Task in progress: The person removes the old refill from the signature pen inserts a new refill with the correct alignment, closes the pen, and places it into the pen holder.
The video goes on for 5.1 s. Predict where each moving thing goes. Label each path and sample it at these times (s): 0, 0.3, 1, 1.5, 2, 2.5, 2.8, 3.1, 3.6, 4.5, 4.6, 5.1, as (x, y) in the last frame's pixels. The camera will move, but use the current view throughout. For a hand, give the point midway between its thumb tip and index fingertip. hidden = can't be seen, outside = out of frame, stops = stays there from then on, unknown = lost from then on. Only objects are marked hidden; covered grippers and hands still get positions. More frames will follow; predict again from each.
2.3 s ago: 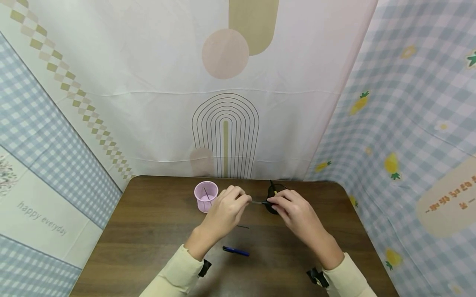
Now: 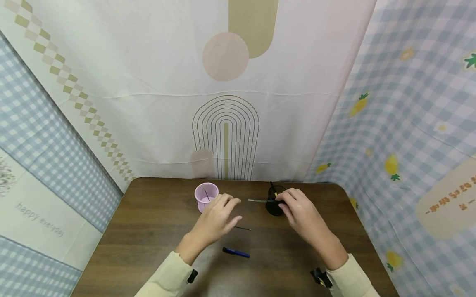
blue pen barrel: (237, 252) (237, 252) (237, 252) (239, 253) (240, 253) (239, 253) (240, 253) (239, 247) (236, 234) (231, 212) (231, 210) (235, 204)
left hand: (242, 209) (240, 221) (244, 243) (241, 252) (239, 251) (239, 251) (239, 250) (238, 245) (234, 233) (230, 211) (231, 209) (233, 205)

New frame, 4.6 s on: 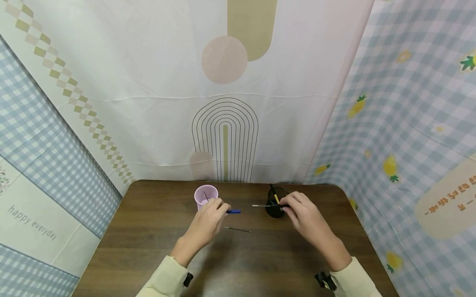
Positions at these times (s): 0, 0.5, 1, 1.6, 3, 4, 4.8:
blue pen barrel: (230, 212) (233, 207) (237, 206) (242, 206) (252, 207) stops
left hand: (230, 211) (233, 207) (236, 206) (237, 205) (246, 205) stops

